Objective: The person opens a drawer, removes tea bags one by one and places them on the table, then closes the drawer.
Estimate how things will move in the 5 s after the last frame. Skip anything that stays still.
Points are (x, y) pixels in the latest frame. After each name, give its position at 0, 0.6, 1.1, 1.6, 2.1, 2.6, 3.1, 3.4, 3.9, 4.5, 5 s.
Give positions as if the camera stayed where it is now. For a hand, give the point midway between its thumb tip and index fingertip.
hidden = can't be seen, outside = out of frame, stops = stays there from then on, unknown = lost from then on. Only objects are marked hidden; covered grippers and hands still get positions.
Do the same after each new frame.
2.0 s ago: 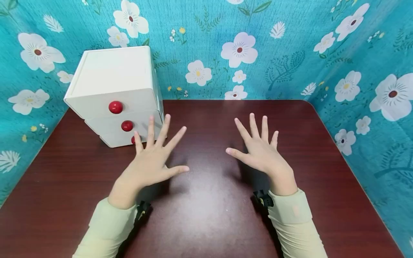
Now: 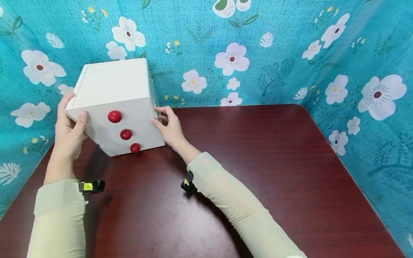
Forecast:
white three-drawer cabinet: (117, 107) (119, 106) (132, 105) (154, 104) (168, 103) (175, 105) (168, 89) stops
white drawer with red knob: (114, 114) (116, 114) (131, 113) (152, 111) (168, 111) (175, 112) (175, 114) stops
left hand: (83, 102) (87, 101) (104, 99) (126, 97) (142, 96) (150, 97) (147, 98) (145, 96) (148, 102) stops
right hand: (155, 113) (158, 112) (170, 113) (190, 113) (204, 115) (211, 118) (217, 110) (200, 105) (177, 119) stops

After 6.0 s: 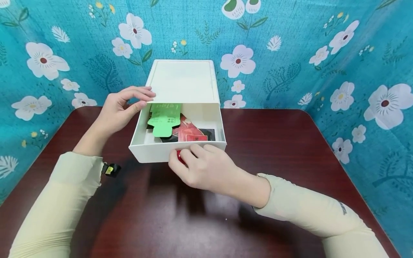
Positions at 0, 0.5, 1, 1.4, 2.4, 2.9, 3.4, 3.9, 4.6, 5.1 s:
white drawer with red knob: (179, 133) (179, 139) (178, 143) stops
green bottle-shaped tea pouch: (165, 118) (165, 118) (165, 118) (165, 118) (165, 118) (165, 118) (151, 137) (148, 135) (146, 132) (145, 127)
right hand: (180, 153) (181, 167) (178, 179) (178, 182) (178, 124) (160, 130) (168, 138) (164, 134) (165, 127) (161, 122)

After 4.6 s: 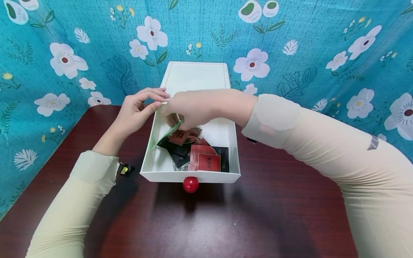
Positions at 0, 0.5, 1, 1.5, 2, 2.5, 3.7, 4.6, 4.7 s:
green bottle-shaped tea pouch: (169, 133) (168, 128) (173, 120) (179, 97) (202, 68) (227, 51) (254, 71) (244, 104) (243, 106)
right hand: (179, 128) (176, 123) (178, 117) (188, 93) (209, 64) (234, 46) (262, 67) (249, 100) (249, 103)

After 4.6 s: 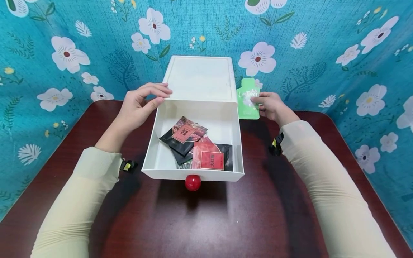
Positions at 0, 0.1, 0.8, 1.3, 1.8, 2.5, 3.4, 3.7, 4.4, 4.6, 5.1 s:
green bottle-shaped tea pouch: (248, 100) (248, 102) (244, 117) (243, 120) (244, 124) (243, 123) (243, 130) stops
right hand: (254, 96) (254, 99) (248, 113) (248, 117) (253, 122) (248, 123) (255, 91) (249, 76) (214, 78) (205, 92) (196, 129)

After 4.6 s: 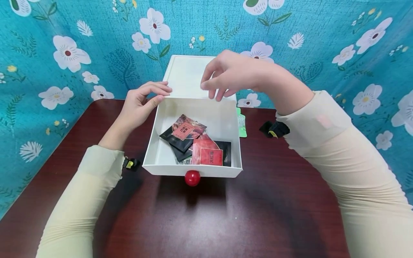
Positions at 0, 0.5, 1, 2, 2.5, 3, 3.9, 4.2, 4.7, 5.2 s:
red and black tea bag: (212, 153) (212, 153) (212, 153) (212, 153) (213, 153) (209, 150) (208, 121) (216, 112) (238, 98) (259, 97)
right hand: (204, 90) (195, 126) (198, 138) (205, 146) (207, 151) (208, 143) (213, 106) (226, 97) (249, 87) (270, 90)

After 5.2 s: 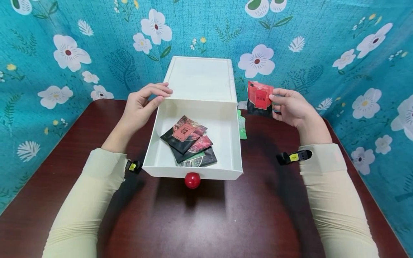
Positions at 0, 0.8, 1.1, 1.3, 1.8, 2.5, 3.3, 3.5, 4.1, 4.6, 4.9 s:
red and black tea bag: (260, 99) (259, 116) (261, 122) (260, 123) (257, 126) (255, 128) stops
right hand: (271, 93) (270, 110) (273, 116) (272, 118) (270, 120) (268, 122) (268, 106) (262, 97) (240, 75) (202, 71) (182, 90)

